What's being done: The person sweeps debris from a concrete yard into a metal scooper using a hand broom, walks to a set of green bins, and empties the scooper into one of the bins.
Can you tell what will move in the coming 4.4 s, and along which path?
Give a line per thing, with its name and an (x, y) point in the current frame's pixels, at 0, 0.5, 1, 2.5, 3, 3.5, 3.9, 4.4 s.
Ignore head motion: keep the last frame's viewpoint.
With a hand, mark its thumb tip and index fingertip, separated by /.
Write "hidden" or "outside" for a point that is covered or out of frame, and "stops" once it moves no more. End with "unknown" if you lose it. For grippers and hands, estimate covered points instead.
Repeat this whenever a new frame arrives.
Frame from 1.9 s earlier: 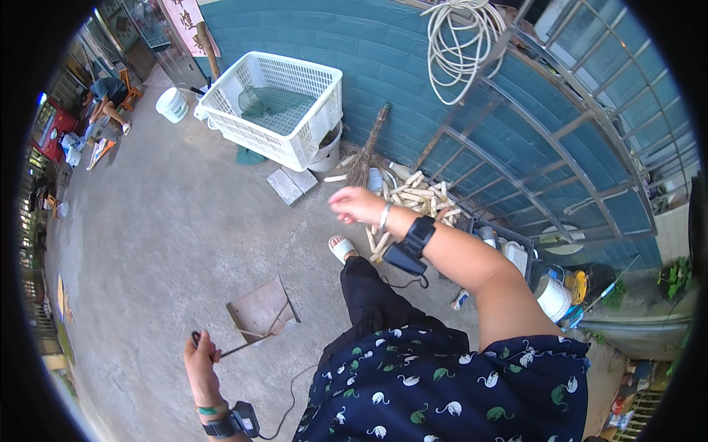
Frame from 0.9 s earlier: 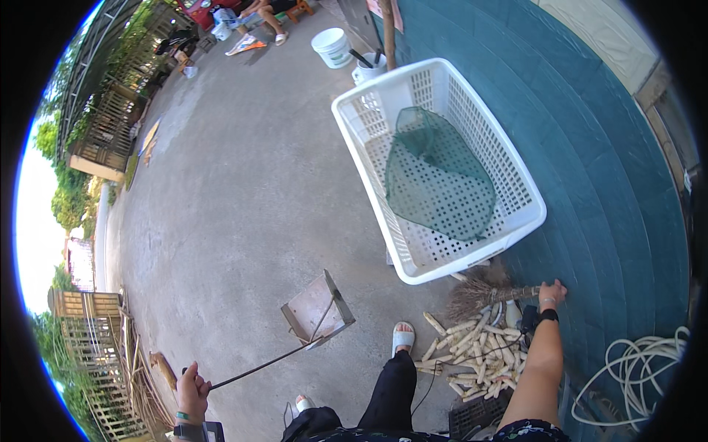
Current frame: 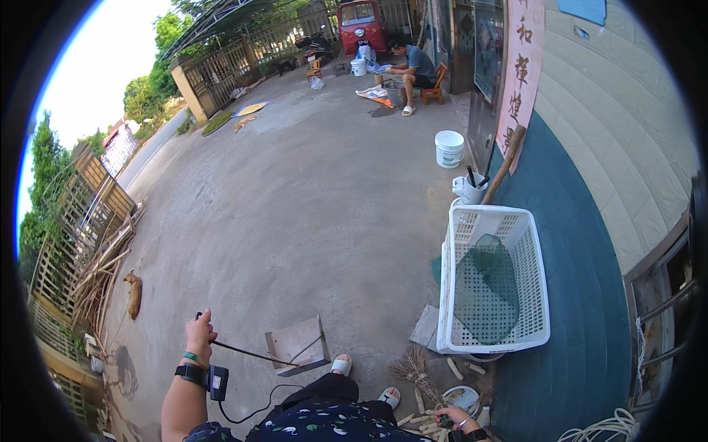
long-handled metal dustpan: (298, 346) (253, 321) (247, 253) (265, 129) (270, 108) (275, 96) (279, 88) (279, 81)
twig hand broom: (423, 381) (394, 294) (350, 189) (327, 101) (315, 88) (324, 75) (311, 73) (314, 71)
left hand: (208, 310)/(205, 320) (211, 296)/(209, 303) (206, 247)/(205, 253) (236, 129)/(235, 130) (249, 106)/(248, 107) (256, 94)/(255, 95) (257, 86)/(256, 87) (263, 79)/(262, 80)
right hand: (437, 413)/(438, 414) (410, 334)/(412, 336) (360, 236)/(365, 236) (329, 104)/(331, 103) (319, 87)/(321, 87) (324, 77)/(325, 76) (313, 71)/(314, 71) (312, 69)/(313, 69)

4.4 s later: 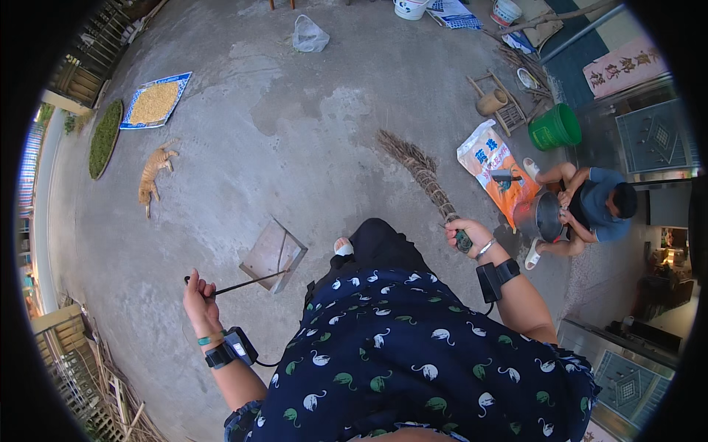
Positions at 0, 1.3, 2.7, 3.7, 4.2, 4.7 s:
long-handled metal dustpan: (273, 255) (226, 47) (257, 34) (252, 43) stops
twig hand broom: (427, 180) (307, 33) (305, 26) (279, 42) (277, 22) (278, 25)
clear plastic bag: (310, 35) (310, 35) (290, 29) (257, 54) (257, 54) (253, 50)
green vegetable scraps: hidden (272, 35) (272, 35) (272, 35) (272, 35) (260, 43)
left hand: (193, 270)/(194, 284) (204, 55)/(203, 61) (251, 40)/(247, 45) (247, 52)/(243, 57) (245, 58)/(241, 62) (251, 52)/(248, 55)
right hand: (449, 225)/(453, 228) (321, 49)/(323, 50) (313, 34)/(318, 33) (306, 34)/(302, 37) (289, 24)/(293, 24) (298, 15)/(296, 17)

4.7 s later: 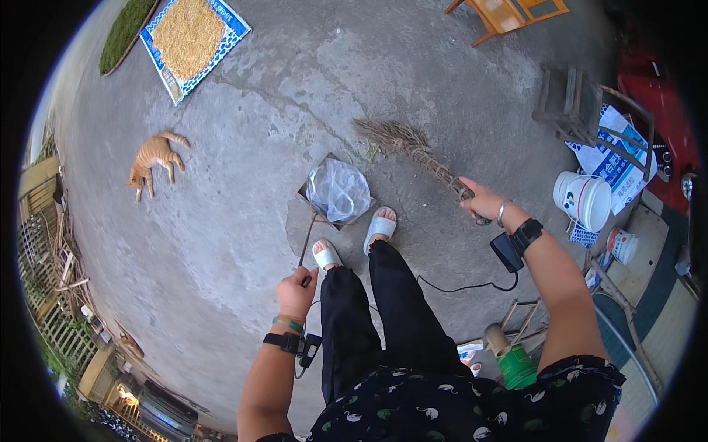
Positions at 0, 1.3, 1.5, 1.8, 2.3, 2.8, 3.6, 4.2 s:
long-handled metal dustpan: (334, 193) (337, 188) (339, 189) (351, 183) (358, 187) (360, 195) (354, 204) (351, 201)
twig hand broom: (420, 154) (421, 151) (473, 131) (455, 139) (484, 172) (464, 210) (408, 223) (454, 223)
clear plastic bag: (337, 190) (329, 173) (352, 170) (381, 166) (394, 176) (397, 193) (377, 216) (374, 211)
left hand: (317, 270)/(308, 280) (317, 267)/(308, 275) (317, 265)/(307, 274) (312, 263)/(302, 273) (313, 257)/(303, 266) (317, 256)/(306, 264) (302, 260)/(292, 266) (300, 266)/(289, 273)
right hand: (459, 198)/(457, 172) (486, 197)/(475, 168) (493, 171)/(497, 159) (444, 203)/(455, 186) (458, 210)/(462, 204) (442, 243)/(446, 238) (371, 255)/(377, 254) (415, 245)/(420, 245)

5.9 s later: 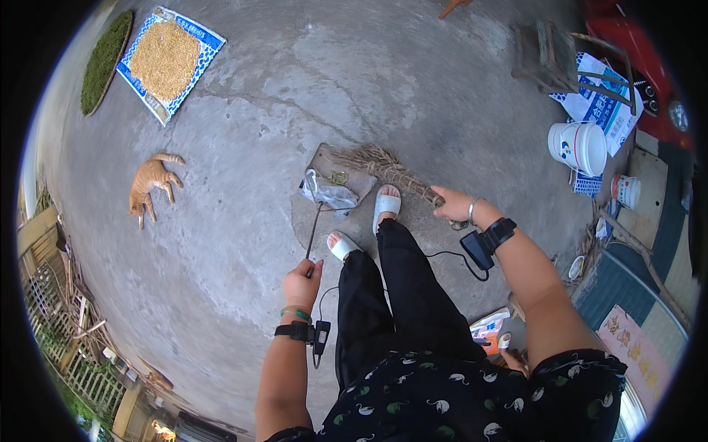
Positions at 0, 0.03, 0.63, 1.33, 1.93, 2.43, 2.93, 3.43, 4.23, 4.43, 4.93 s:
long-handled metal dustpan: (338, 178) (337, 178) (334, 179) (330, 184) (336, 179) (337, 186) (332, 199) (324, 199) (319, 199) (315, 200) (303, 201)
twig hand broom: (393, 173) (399, 168) (375, 194) (367, 168) (393, 138) (396, 149) (408, 194) (361, 215) (392, 142) (395, 87) (355, 195)
clear plastic bag: (329, 193) (328, 195) (329, 195) (327, 199) (331, 193) (331, 198) (324, 210) (319, 210) (313, 214) (310, 214) (302, 215)
green vegetable scraps: (337, 177) (336, 177) (335, 180) (333, 184) (333, 180) (333, 184) (328, 188) (321, 188) (319, 194) (316, 196) (310, 200)
left hand: (322, 263)/(313, 271) (321, 264)/(313, 271) (336, 258)/(327, 267) (328, 253)/(324, 265) (329, 258)/(323, 270) (327, 264)/(321, 275) (310, 267)/(301, 277) (302, 263)/(292, 271) (306, 276)/(300, 288) (304, 278)/(299, 291) (308, 268)/(303, 279)
right hand: (438, 207)/(434, 186) (440, 200)/(436, 180) (418, 244)/(416, 221) (407, 213)/(403, 192) (410, 201)/(417, 177) (396, 207)/(411, 187) (433, 251)/(436, 231) (386, 269)/(392, 248) (425, 188)/(426, 166) (408, 123)/(414, 109) (407, 233)/(404, 206)

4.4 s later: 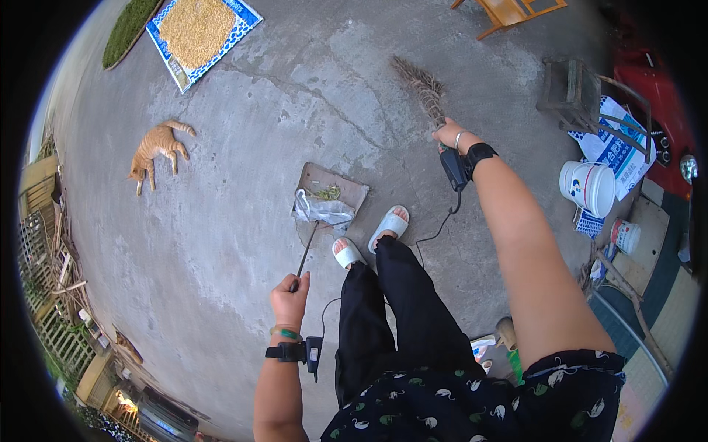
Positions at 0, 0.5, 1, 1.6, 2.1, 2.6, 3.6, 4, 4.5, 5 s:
long-handled metal dustpan: (331, 196) (319, 194) (310, 201) (308, 212) (301, 224) (283, 239) (276, 254) (276, 252) (252, 304) (240, 382)
twig hand broom: (427, 97) (372, 198) (354, 210) (369, 211) (384, 173) (345, 242) (337, 243) (367, 258) (418, 227) (352, 278)
clear plastic bag: (323, 209) (315, 208) (305, 216) (298, 225) (293, 236) (281, 252) (276, 265) (274, 266) (258, 315) (250, 386)
green vegetable scraps: (327, 193) (317, 195) (312, 202) (305, 211) (298, 222) (283, 238) (276, 253) (273, 251) (245, 300) (232, 379)
left hand: (307, 276)/(298, 288) (312, 266)/(305, 277) (314, 269)/(305, 279) (295, 280)/(284, 289) (288, 293)/(279, 301) (289, 299)/(283, 307) (286, 296)/(281, 306) (272, 305)/(275, 316) (229, 353)/(240, 360) (221, 411)/(235, 414)
right hand: (434, 135)/(442, 123) (419, 245)/(419, 217) (395, 254)/(394, 230) (378, 267)/(385, 249) (394, 220)/(403, 201) (390, 296)/(391, 272) (365, 283)/(370, 260) (431, 303)/(424, 271) (508, 288)/(499, 249) (521, 300)/(497, 277)

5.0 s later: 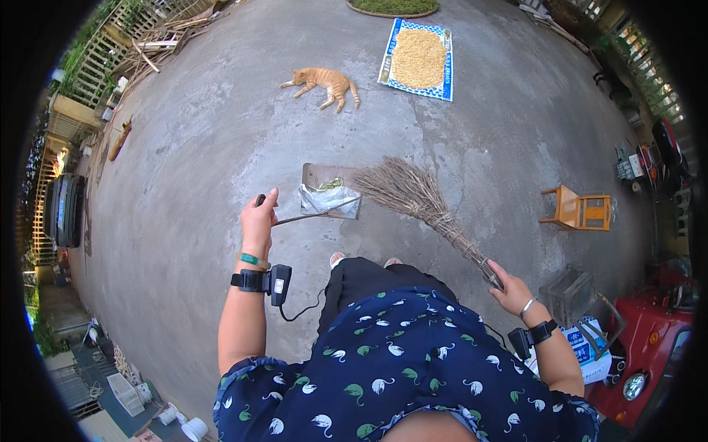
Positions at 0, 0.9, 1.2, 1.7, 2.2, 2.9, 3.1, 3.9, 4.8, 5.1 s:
long-handled metal dustpan: (331, 190) (230, 276) (211, 303) (200, 318) (185, 307) (157, 251) (147, 227) (138, 128) (168, 37) (183, 18)
twig hand broom: (434, 213) (357, 200) (271, 233) (270, 237) (266, 214) (213, 151) (201, 135) (190, 68) (214, 7) outside
clear plastic bag: (329, 199) (233, 282) (214, 308) (204, 323) (189, 312) (158, 255) (148, 231) (138, 134) (166, 40) (182, 20)
green vegetable scraps: (331, 183) (225, 272) (207, 301) (196, 317) (182, 307) (153, 251) (144, 226) (137, 129) (166, 36) (182, 17)
left hand: (275, 190)/(273, 205) (186, 292)/(191, 303) (183, 309)/(189, 318) (179, 333)/(186, 339) (168, 335)/(175, 340) (131, 281)/(136, 286) (122, 254)/(126, 259) (104, 155)/(104, 159) (136, 44)/(136, 47) (149, 25)/(147, 29)
right hand: (494, 291)/(492, 260) (425, 255)/(419, 224) (359, 260)/(336, 236) (344, 236)/(314, 228) (321, 203)/(298, 198) (232, 159)/(235, 160) (214, 140)/(218, 140) (194, 75)/(196, 77) (211, 14)/(212, 16) outside

